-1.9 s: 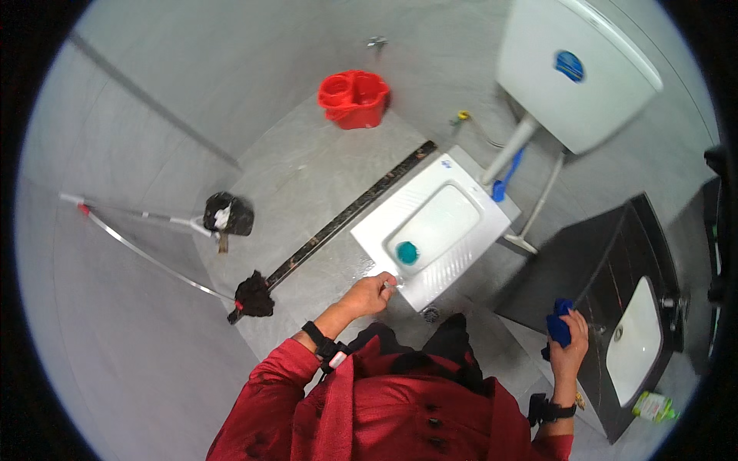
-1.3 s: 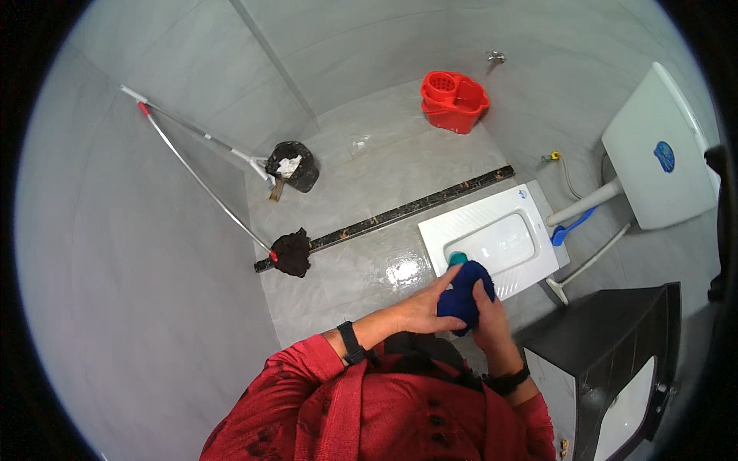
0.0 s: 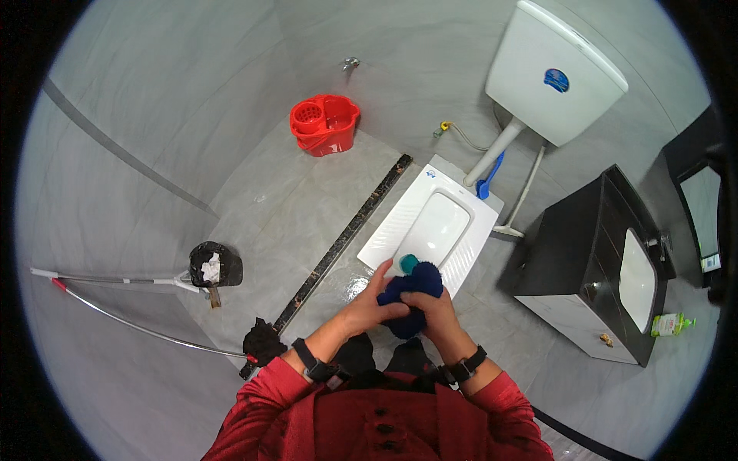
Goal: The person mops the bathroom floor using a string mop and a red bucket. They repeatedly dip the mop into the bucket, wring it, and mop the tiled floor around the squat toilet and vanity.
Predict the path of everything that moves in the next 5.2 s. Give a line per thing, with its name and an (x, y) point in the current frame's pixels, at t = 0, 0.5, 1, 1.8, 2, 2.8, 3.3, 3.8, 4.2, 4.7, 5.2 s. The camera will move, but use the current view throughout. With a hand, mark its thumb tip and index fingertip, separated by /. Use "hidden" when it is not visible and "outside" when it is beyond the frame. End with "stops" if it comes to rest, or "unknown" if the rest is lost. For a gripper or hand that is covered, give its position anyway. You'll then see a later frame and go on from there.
blue cleaning cloth: (412, 296) (463, 255) (462, 223) (607, 283) (603, 285) (603, 292) stops
left hand: (407, 309)/(394, 265) (480, 282)/(475, 274) (477, 255)/(461, 246) (500, 261)/(493, 262) (456, 274)/(450, 275) (282, 372)/(276, 368) (216, 371)/(212, 368) (193, 367)/(190, 365) (167, 348)/(165, 351) (157, 343)/(155, 351) (161, 335)/(161, 338)
right hand: (404, 292)/(404, 280) (455, 252)/(456, 249) (462, 221)/(463, 219) (626, 260)/(631, 271) (605, 275)/(618, 272) (483, 280)/(488, 276) (403, 323)/(409, 316) (369, 291)/(376, 285) (367, 314)/(376, 308) (345, 348)/(357, 347) (345, 361)/(357, 360)

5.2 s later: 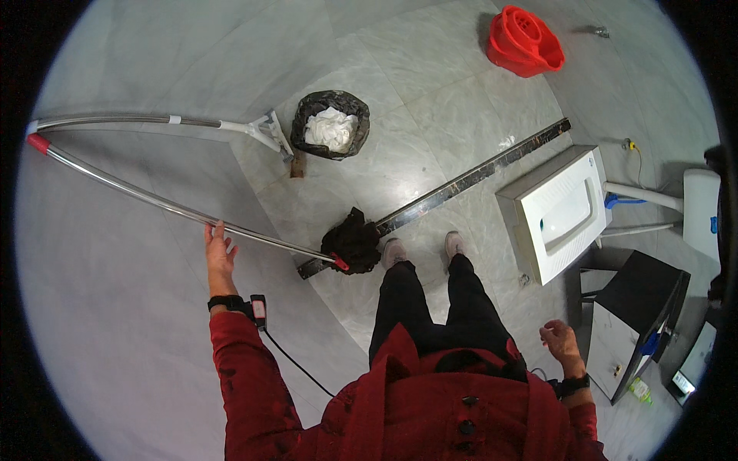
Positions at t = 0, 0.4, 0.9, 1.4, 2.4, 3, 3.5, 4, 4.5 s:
string mop with red-grip metal handle: (194, 214) (212, 213) (231, 217) (444, 401) (638, 183) (586, 217) (517, 286) (395, 378) (481, 365)
left hand: (221, 222)/(213, 222) (245, 213)/(242, 211) (327, 218)/(304, 227) unknown
right hand: (542, 331)/(545, 330) (522, 310)/(528, 304) (384, 288)/(382, 244) (424, 351)/(429, 341) (611, 166)/(613, 160) (564, 201)/(566, 195) (495, 256)/(503, 249) (394, 335)/(400, 327) (478, 335)/(478, 328)

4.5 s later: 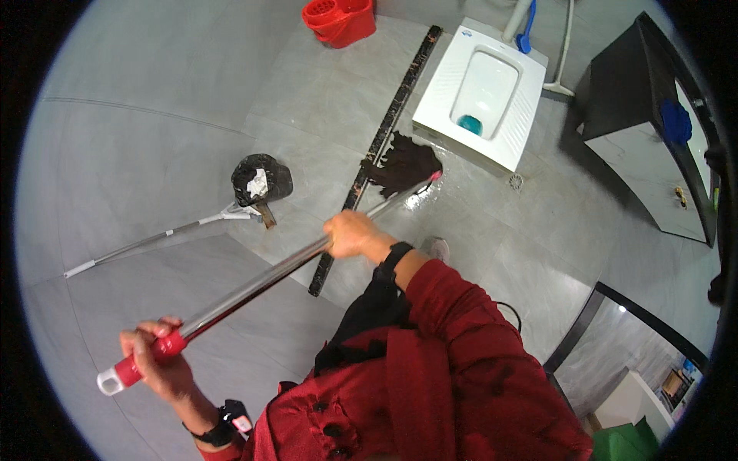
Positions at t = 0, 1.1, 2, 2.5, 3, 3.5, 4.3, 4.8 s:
string mop with red-grip metal handle: (297, 259) (298, 297) (275, 304) (311, 321) (329, 330) (327, 320) (276, 281) (312, 250)
left hand: (136, 340)/(148, 343) (132, 380)/(141, 375) (168, 451)/(166, 441) (198, 432)/(203, 423) (208, 418)/(217, 413) (204, 401)/(211, 394) (187, 434)/(189, 421) (236, 398)/(235, 389)
right hand: (333, 244)/(334, 239) (341, 271)/(341, 265) (299, 268)/(298, 264) (344, 287)/(340, 282) (372, 299)/(372, 290) (382, 285)/(380, 277) (304, 245)/(307, 243) (328, 215)/(336, 213)

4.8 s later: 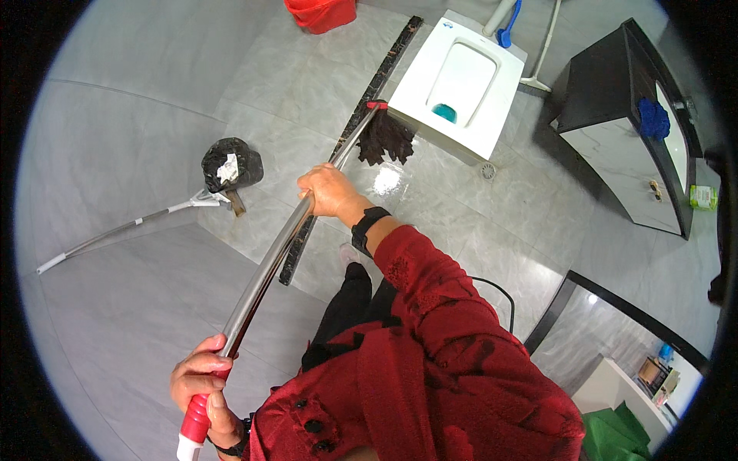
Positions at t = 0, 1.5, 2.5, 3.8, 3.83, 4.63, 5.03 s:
string mop with red-grip metal handle: (291, 228) (302, 246) (320, 293) (466, 300) (466, 300) (344, 280) (468, 244)
left hand: (218, 393)/(216, 383) (165, 383)/(177, 380) (202, 382)/(213, 376) (423, 337)/(427, 339) (424, 340)/(428, 341) (164, 436)/(170, 405) (374, 380)/(367, 353)
right hand: (304, 195)/(313, 194) (322, 222)/(326, 221) (359, 262)/(362, 257) (470, 281)/(476, 280) (470, 282)/(476, 282) (342, 255)/(347, 251) (447, 234)/(449, 228)

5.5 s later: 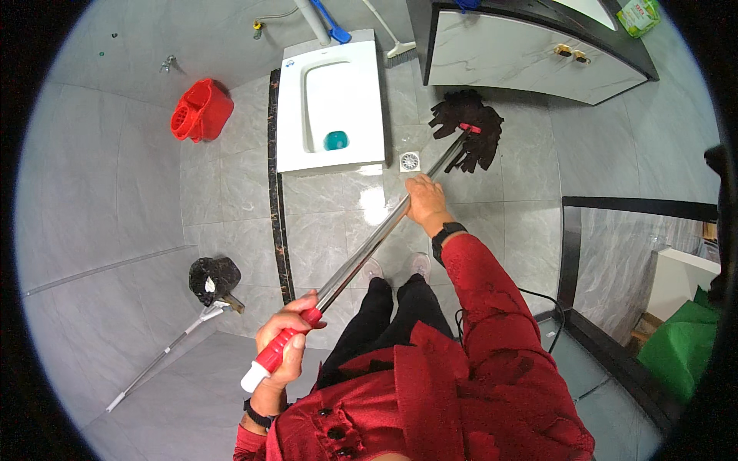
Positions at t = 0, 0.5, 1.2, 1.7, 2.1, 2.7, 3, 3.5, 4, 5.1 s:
string mop with red-grip metal handle: (384, 229) (303, 255) (381, 112) (331, 188) (304, 272) (353, 165) (398, 128) (496, 136) (462, 190) (434, 152)
left hand: (296, 334)/(302, 326) (184, 407)/(190, 389) (400, 179)/(386, 186) (227, 323)/(226, 324) (141, 413)/(163, 403) (173, 281)/(194, 279) (235, 168)/(244, 189) (453, 146)/(445, 155) (363, 213)/(361, 220) (276, 135)/(285, 159)
right hand: (403, 197)/(405, 189) (329, 224)/(339, 224) (366, 107)/(377, 106) (336, 175)/(352, 175) (319, 248)/(335, 247) (360, 170)/(361, 166) (403, 137)/(405, 132) (493, 139)/(497, 137) (459, 192)/(465, 190) (434, 164)/(438, 160)

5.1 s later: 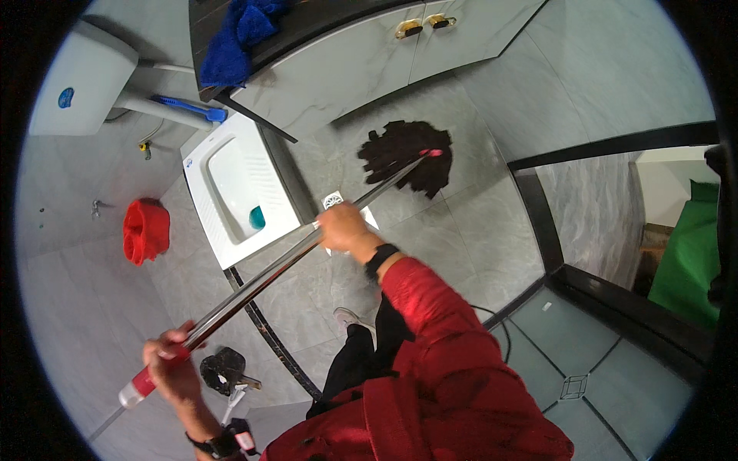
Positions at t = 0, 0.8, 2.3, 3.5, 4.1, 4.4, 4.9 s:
string mop with red-grip metal handle: (295, 254) (249, 352) (378, 346) (416, 291) (426, 269) (380, 229) (253, 281)
left hand: (152, 357)/(170, 358) (159, 449)/(170, 444) (270, 383)/(279, 392) (299, 310)/(300, 322) (335, 306)/(344, 306) (236, 344)/(246, 336) (185, 432)/(186, 418)
right hand: (323, 236)/(327, 229) (277, 323)/(278, 317) (407, 319)/(414, 319) (432, 279)/(437, 278) (452, 248)/(457, 250) (402, 199)/(406, 201) (276, 234)/(281, 233)

